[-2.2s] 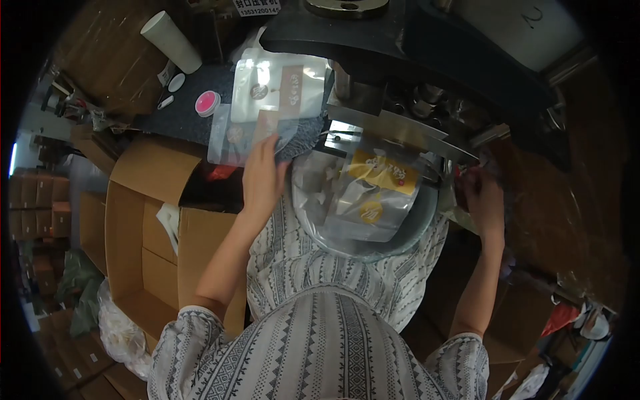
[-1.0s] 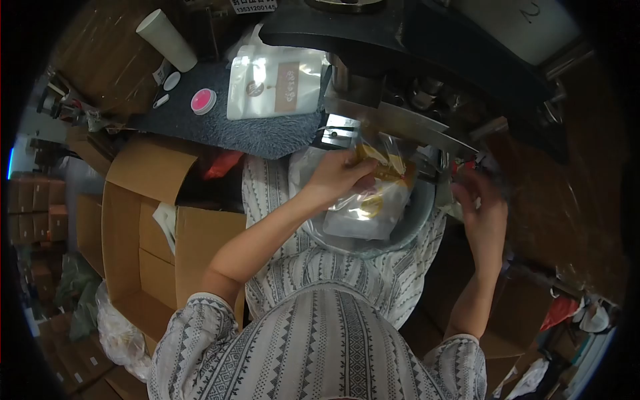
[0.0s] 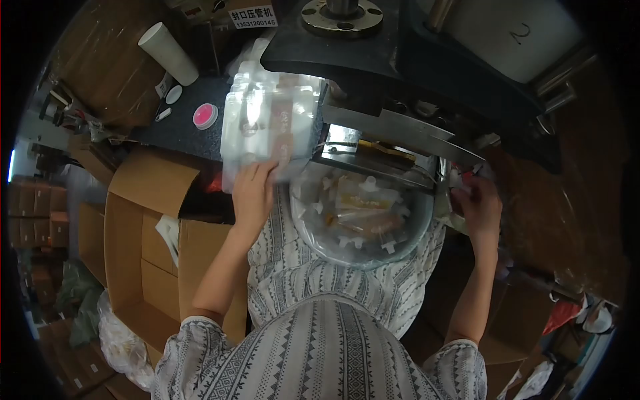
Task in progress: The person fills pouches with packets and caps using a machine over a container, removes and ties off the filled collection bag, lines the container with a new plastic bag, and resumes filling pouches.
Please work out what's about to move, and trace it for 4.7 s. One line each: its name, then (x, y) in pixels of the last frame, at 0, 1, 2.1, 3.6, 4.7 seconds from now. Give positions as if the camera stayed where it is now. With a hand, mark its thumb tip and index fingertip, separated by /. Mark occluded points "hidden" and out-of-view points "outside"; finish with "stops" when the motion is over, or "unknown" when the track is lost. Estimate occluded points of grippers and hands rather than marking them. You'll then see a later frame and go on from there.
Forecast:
clear pouch with yellow print: (262, 152) (371, 204) hidden hidden hidden
clear pouch with yellow print: hidden (267, 128) (372, 211) hidden hidden
clear pouch with yellow print: hidden hidden (267, 133) (358, 216) hidden
clear pouch with yellow print: hidden hidden hidden (263, 144) (323, 192)
left hand: (271, 178)/(273, 163) (352, 162)/(348, 159) (377, 171)/(378, 180) (360, 207)/(357, 208) (298, 198)/(302, 188)
right hand: (461, 192)/(468, 182) (456, 181)/(457, 174) (460, 189)/(467, 173) (401, 191)/(406, 170) (399, 204)/(403, 198)

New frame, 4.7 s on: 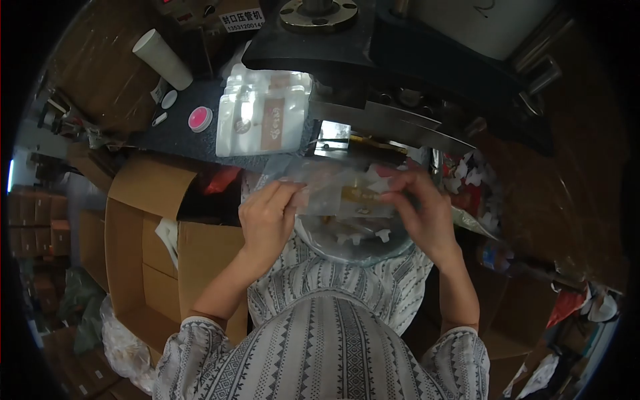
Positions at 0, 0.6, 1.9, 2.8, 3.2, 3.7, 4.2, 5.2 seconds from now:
clear pouch with yellow print: (315, 187) (367, 206) (345, 203) hidden hidden hidden hidden hidden
clear pouch with yellow print: (260, 122) (260, 122) (258, 148) (363, 202) (367, 190) hidden hidden hidden
clear pouch with yellow print: hidden hidden hidden (260, 140) (261, 150) (305, 189) (359, 212) (368, 188)
clear pouch with yellow print: hidden hidden hidden hidden hidden (260, 134) (260, 134) (283, 176)
white plastic spout: hidden hidden hidden hidden hidden (373, 186) (382, 160) (378, 152)
left hand: (291, 194)/(294, 184) (365, 175)/(366, 184) (269, 166)/(272, 158) (363, 169)/(364, 172) (271, 182)/(270, 164) (292, 203)/(295, 195) (355, 203)/(352, 207) (284, 189)/(285, 183)
right hand: (390, 196)/(395, 190) (452, 184)/(454, 175) (356, 188)/(358, 170) (464, 171)/(472, 158) (457, 187)/(461, 180) (384, 197)/(376, 173) (415, 184)/(417, 159) (432, 195)/(436, 184)

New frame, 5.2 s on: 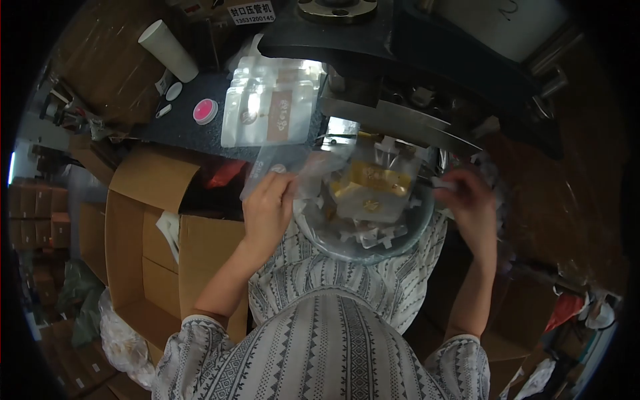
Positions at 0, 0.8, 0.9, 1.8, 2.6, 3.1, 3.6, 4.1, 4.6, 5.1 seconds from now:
clear pouch with yellow print: (290, 170) (373, 191) (374, 184) hidden hidden hidden hidden hidden hidden hidden
clear pouch with yellow print: (266, 116) (266, 116) (269, 117) (345, 190) (373, 185) (373, 185) hidden hidden hidden hidden
clear pouch with yellow print: hidden hidden hidden (271, 117) (267, 142) (299, 170) (331, 186) (373, 198) (373, 192) hidden
clear pouch with yellow print: hidden hidden hidden hidden hidden (269, 119) (269, 119) (269, 119) (267, 151) (350, 193)
white plastic spout: hidden hidden hidden hidden hidden (413, 180) (383, 191) hidden hidden hidden
white plastic spout: hidden hidden hidden hidden hidden hidden hidden hidden (438, 189) (382, 177)
left hand: (290, 184)/(291, 178) (349, 158)/(340, 152) (303, 137)/(281, 100) (350, 208)/(349, 204) (279, 168)/(274, 152) (295, 183)/(299, 174) (321, 204)/(321, 198) (369, 170)/(368, 182) (272, 170)/(272, 163) (350, 208)/(345, 207)
right hand: (439, 194)/(444, 182) (469, 184)/(473, 174) (467, 185)/(469, 177) (379, 198)/(382, 175) (464, 187)/(466, 178) (424, 185)/(427, 167) (389, 201)/(388, 180) (453, 189)/(459, 171) (445, 195)/(443, 179) (387, 187)/(392, 169)

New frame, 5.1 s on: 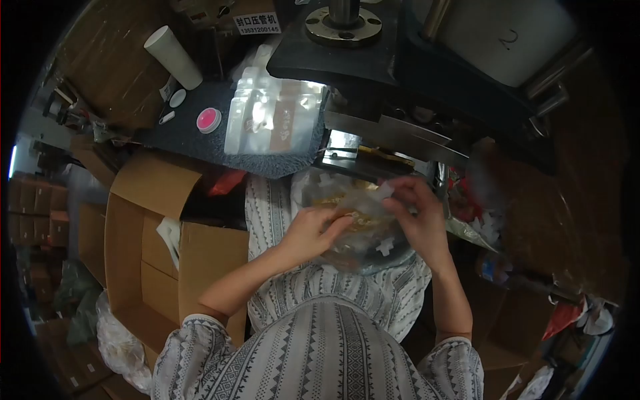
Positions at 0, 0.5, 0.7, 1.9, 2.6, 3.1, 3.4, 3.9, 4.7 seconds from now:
clear pouch with yellow print: (350, 207) (373, 203) (373, 203) hidden hidden hidden hidden hidden hidden
clear pouch with yellow print: (270, 126) (270, 126) (274, 147) (349, 205) (366, 202) (366, 207) (366, 207) hidden hidden
clear pouch with yellow print: hidden hidden hidden (271, 127) (271, 127) (274, 127) (270, 135) (270, 154) (311, 190)
left hand: (350, 221)/(346, 220) (311, 144)/(294, 122) (294, 177)/(287, 151) (345, 215)/(344, 211) (363, 181)/(362, 191) (292, 110)/(280, 92) (298, 120)/(281, 97) (288, 181)/(285, 154) (309, 202)/(310, 196)
right hand: (386, 201)/(392, 184) (469, 201)/(474, 190) (458, 202)/(454, 187) (411, 209)/(409, 199) (334, 255)/(332, 240) (331, 238)/(333, 228) (403, 267)/(397, 254) (461, 199)/(462, 190) (389, 202)/(396, 182)

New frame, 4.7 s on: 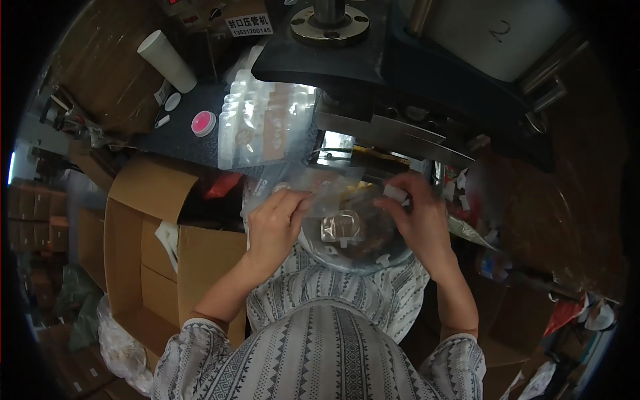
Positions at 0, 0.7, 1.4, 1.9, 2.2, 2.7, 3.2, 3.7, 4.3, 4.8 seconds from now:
clear pouch with yellow print: (305, 192) (366, 211) (353, 209) hidden hidden hidden hidden hidden hidden hidden
clear pouch with yellow print: (263, 135) (263, 135) (280, 192) (361, 204) (364, 200) (364, 200) hidden hidden hidden hidden
clear pouch with yellow print: hidden hidden (262, 126) (262, 126) (263, 129) (304, 192) (366, 213) (368, 212) (368, 212) hidden
clear pouch with yellow print: hidden hidden hidden hidden hidden (266, 118) (266, 118) (267, 118) (264, 161) (331, 201)
white plastic spout: hidden hidden (359, 189) (367, 179) (372, 173) (381, 162) hidden hidden hidden hidden
white plastic spout: hidden hidden hidden hidden hidden hidden hidden hidden (392, 201) (376, 201)
left hand: (304, 204)/(305, 197) (370, 175)/(372, 183) (289, 200)/(290, 196) (369, 172)/(370, 179) (298, 151)/(279, 133) (287, 200)/(288, 196) (367, 190)/(364, 199) (289, 96)/(273, 85) (275, 184)/(276, 174) (321, 217)/(324, 211)
right hand: (384, 202)/(392, 181) (442, 199)/(447, 182) (370, 195)/(372, 180) (433, 203)/(443, 182) (463, 195)/(468, 181) (388, 205)/(386, 184) (420, 200)/(426, 177) (470, 202)/(472, 192) (393, 211)/(395, 192) (375, 212)/(372, 193)

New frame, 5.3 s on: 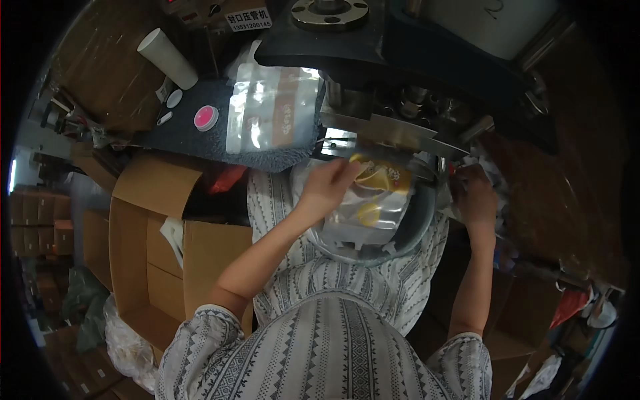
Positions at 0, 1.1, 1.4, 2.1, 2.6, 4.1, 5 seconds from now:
clear pouch with yellow print: (272, 122) (353, 199) (368, 196) (366, 200) hidden hidden hidden
clear pouch with yellow print: hidden (270, 120) (270, 120) (279, 171) (368, 198) hidden hidden
clear pouch with yellow print: hidden hidden hidden (269, 116) (269, 116) (367, 198) (358, 214)
clear pouch with yellow print: hidden hidden hidden hidden hidden (271, 106) (262, 147)
white plastic spout: hidden hidden hidden (393, 178) (385, 145) hidden hidden
left hand: (356, 172)/(351, 172) (349, 216)/(348, 207) (367, 180)/(367, 185) (279, 183)/(278, 178) (369, 177)/(366, 186) (364, 164)/(367, 170) (283, 164)/(272, 139)
right hand: (462, 184)/(464, 169) (382, 208)/(383, 187) (431, 192)/(435, 172) (400, 191)/(395, 172) (422, 185)/(424, 163) (466, 188)/(472, 177) (475, 186)/(480, 178)

